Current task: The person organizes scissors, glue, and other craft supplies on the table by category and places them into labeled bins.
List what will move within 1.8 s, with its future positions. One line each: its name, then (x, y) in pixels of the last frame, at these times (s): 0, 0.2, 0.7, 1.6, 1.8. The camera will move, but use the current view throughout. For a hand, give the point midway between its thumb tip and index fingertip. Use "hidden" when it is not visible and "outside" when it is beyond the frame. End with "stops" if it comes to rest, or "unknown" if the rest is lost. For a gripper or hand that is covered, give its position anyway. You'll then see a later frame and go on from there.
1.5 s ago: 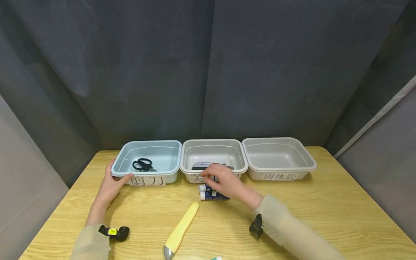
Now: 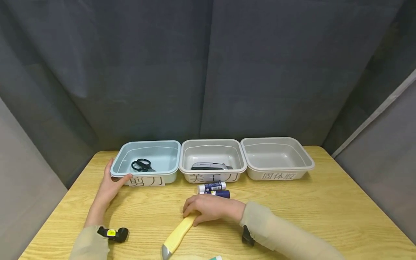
yellow utility knife: (181, 233) (181, 232) (181, 227) (195, 182) (197, 176)
right hand: (195, 219) (195, 219) (196, 212) (212, 177) (214, 172)

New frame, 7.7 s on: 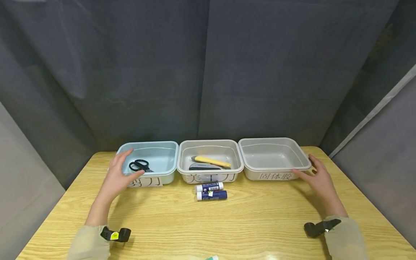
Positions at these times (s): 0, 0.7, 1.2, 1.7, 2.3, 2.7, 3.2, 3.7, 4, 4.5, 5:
green and white glue stick: (211, 259) (211, 259) (211, 259) (211, 259) (211, 259) (211, 255) (210, 251) (217, 239) (224, 228) (232, 212) (241, 199)
left hand: (147, 160) (188, 185) (202, 207) (211, 242) (207, 257) (208, 259) (214, 248) (222, 236) (228, 226) (237, 211) (245, 198)

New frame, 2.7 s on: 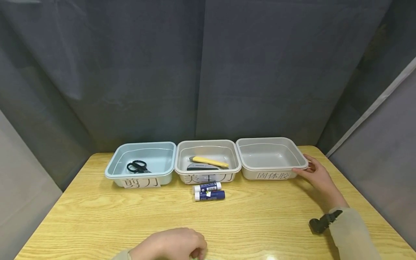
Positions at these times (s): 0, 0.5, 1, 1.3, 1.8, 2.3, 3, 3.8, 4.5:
green and white glue stick: (208, 256) (208, 251) (215, 239) (221, 228) (230, 212) (238, 199) (245, 182) (255, 170) (259, 162)
left hand: (206, 259) (212, 248) (220, 235) (226, 226) (235, 211) (243, 197) (249, 181) (257, 169) (261, 162)

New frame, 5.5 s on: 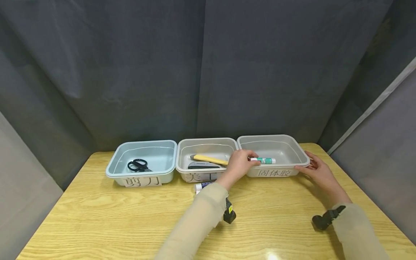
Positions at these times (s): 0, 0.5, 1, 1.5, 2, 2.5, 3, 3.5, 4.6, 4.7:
left hand: (264, 159) (263, 160) (264, 160) (263, 164) (254, 173) (245, 178) (233, 184) (226, 191) (221, 198) (222, 198)

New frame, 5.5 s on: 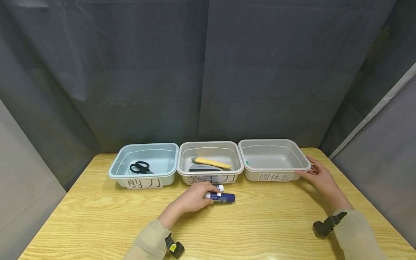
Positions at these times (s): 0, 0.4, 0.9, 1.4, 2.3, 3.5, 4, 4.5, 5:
dark blue glue stick with blue cap: (220, 197) (225, 194) (235, 188) (241, 177) (249, 165) (259, 157) (261, 161) (261, 165) (260, 160)
left hand: (223, 195) (227, 192) (236, 185) (241, 176) (250, 164) (260, 157) (262, 159) stops

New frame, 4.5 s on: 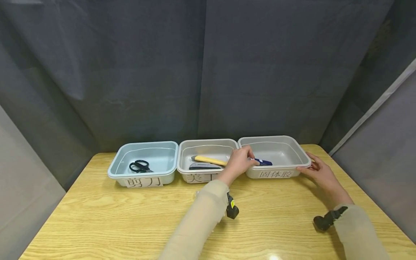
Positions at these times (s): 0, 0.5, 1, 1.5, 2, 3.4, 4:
left hand: (260, 159) (262, 159) (256, 163) (248, 168) (238, 181) (224, 195) (231, 193)

